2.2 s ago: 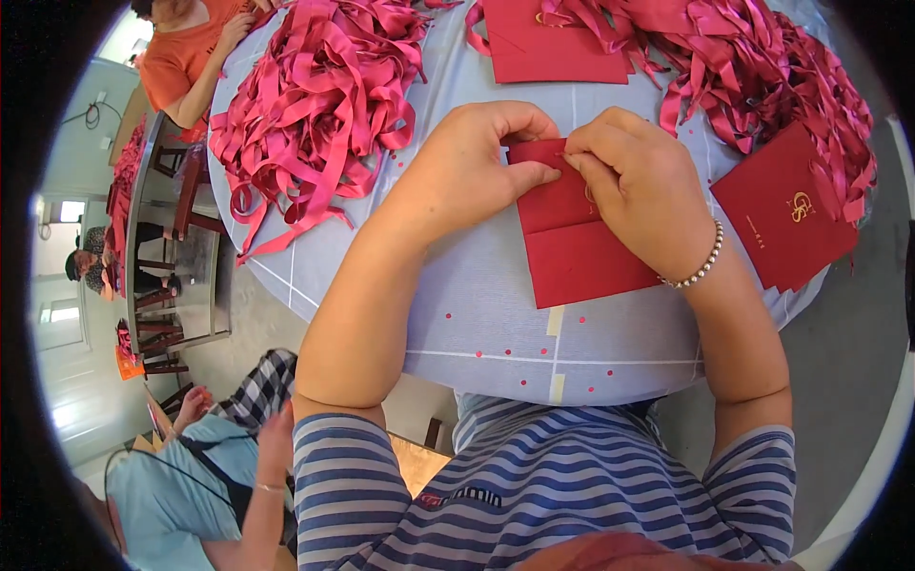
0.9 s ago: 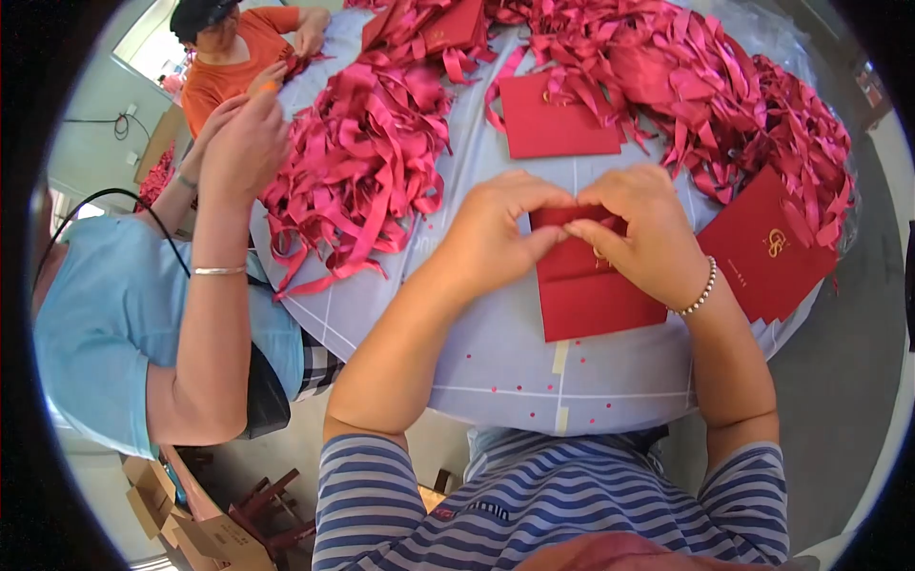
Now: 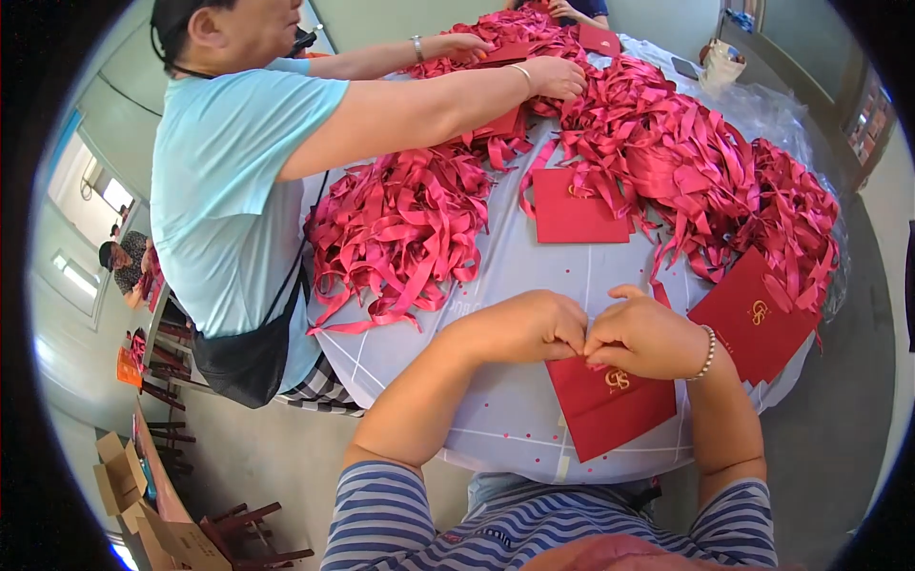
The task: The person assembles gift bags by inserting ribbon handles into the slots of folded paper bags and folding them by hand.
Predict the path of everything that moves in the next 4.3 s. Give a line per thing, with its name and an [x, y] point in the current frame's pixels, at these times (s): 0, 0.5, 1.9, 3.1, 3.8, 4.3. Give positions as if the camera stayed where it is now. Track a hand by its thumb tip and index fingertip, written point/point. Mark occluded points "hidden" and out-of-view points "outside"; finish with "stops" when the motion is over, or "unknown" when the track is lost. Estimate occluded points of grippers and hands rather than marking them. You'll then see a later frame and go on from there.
red paper gift bag with gold logo: [610, 395] [605, 361] [600, 379] [581, 368] [588, 355] [580, 356]
pink satin ribbon handle: [598, 363] [585, 313] [600, 325] [616, 302] [634, 320] [620, 290]
left hand: [569, 359]/[575, 357] [539, 277]/[557, 257] [568, 355]/[601, 298] [583, 313]/[577, 309] [595, 322]/[593, 299] [578, 296]/[584, 297]
right hand: [594, 362]/[600, 362] [594, 316]/[595, 315] [620, 325]/[626, 318] [645, 273]/[648, 269] [633, 264]/[614, 253] [680, 227]/[651, 208]

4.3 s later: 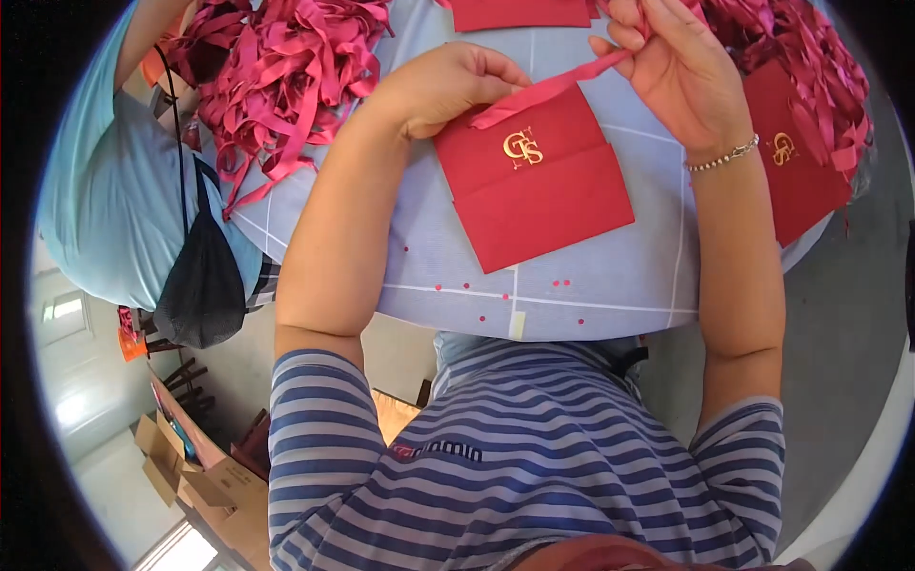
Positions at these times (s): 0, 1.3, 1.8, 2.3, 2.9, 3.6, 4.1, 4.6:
red paper gift bag with gold logo: [532, 174] [537, 168] [540, 172] [539, 188] [513, 220] [528, 199] [532, 195] [538, 214]
pink satin ribbon handle: [572, 79] [554, 137] [534, 130] [575, 174] [553, 209] [537, 141] [558, 133] [551, 162]
left hand: [520, 96]/[531, 98] [523, 97]/[531, 80] [532, 99]/[535, 87] [535, 121]/[549, 99] [510, 144]/[528, 139] [472, 102]/[465, 99] [521, 152]/[542, 118] [550, 133]/[542, 132]
right hand: outside [560, 87]/[560, 81] [564, 91]/[580, 93] [579, 102]/[570, 83] [562, 144]/[555, 127] [592, 132]/[590, 131] [584, 121]/[585, 117] [583, 132]/[590, 134]

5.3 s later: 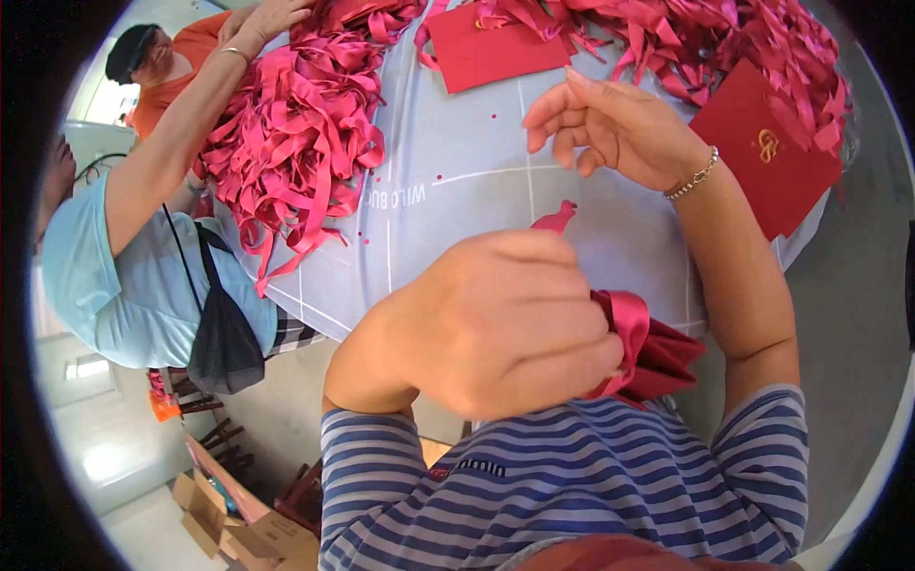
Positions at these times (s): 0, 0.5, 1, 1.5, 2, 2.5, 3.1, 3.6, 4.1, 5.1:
red paper gift bag with gold logo: [643, 354] [568, 271] [575, 240] [510, 242] [521, 250] [532, 272] [538, 218] [547, 219] [554, 211] [544, 205]
pink satin ribbon handle: [626, 325] [566, 208] [534, 117] [505, 135] hidden hidden hidden hidden hidden hidden
pink satin ribbon handle: hidden hidden hidden [601, 83] [585, 88] [567, 96] [527, 116] [531, 117] [529, 113] [539, 107]
left hand: [580, 364]/[604, 346] [554, 253]/[550, 228] [545, 203]/[534, 181] [435, 120]/[446, 105] [507, 192]/[475, 152] [510, 198]/[509, 173] [427, 125]/[424, 105] [508, 183]/[506, 148] [505, 185]/[498, 143] [506, 183]/[497, 150]
right hand: [573, 69]/[534, 122] [514, 158]/[521, 197] [547, 74]/[569, 112] [615, 80]/[604, 62] [600, 79]/[596, 75] [542, 205]/[550, 186] [562, 136]/[582, 130] [565, 138]/[584, 130] [542, 154]/[563, 142] [538, 137]/[532, 125]

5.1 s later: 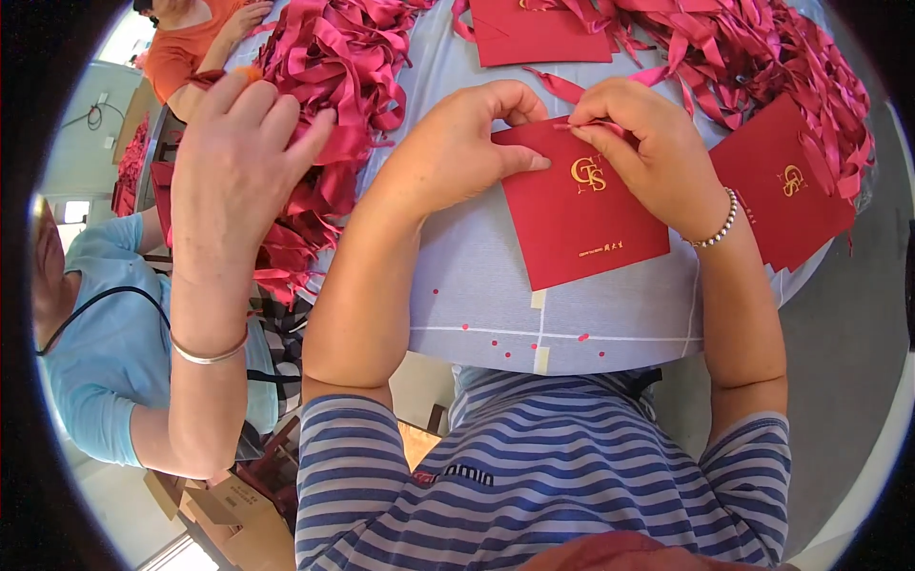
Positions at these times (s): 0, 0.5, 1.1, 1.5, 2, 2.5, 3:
pink satin ribbon handle: [593, 100] [611, 113] [616, 119] [629, 85] [627, 81] [638, 96] [647, 90]
left hand: [540, 169]/[536, 134] [547, 174]/[544, 141] [541, 167]/[548, 130] [544, 161]/[551, 136] [550, 159]/[551, 138] [549, 157]/[551, 129] [541, 151]/[548, 120]
right hand: [586, 130]/[583, 116] [593, 129]/[595, 120] [598, 127]/[600, 118] [588, 145]/[585, 134] [582, 159]/[576, 141] [570, 160]/[572, 141] [567, 151]/[572, 142]

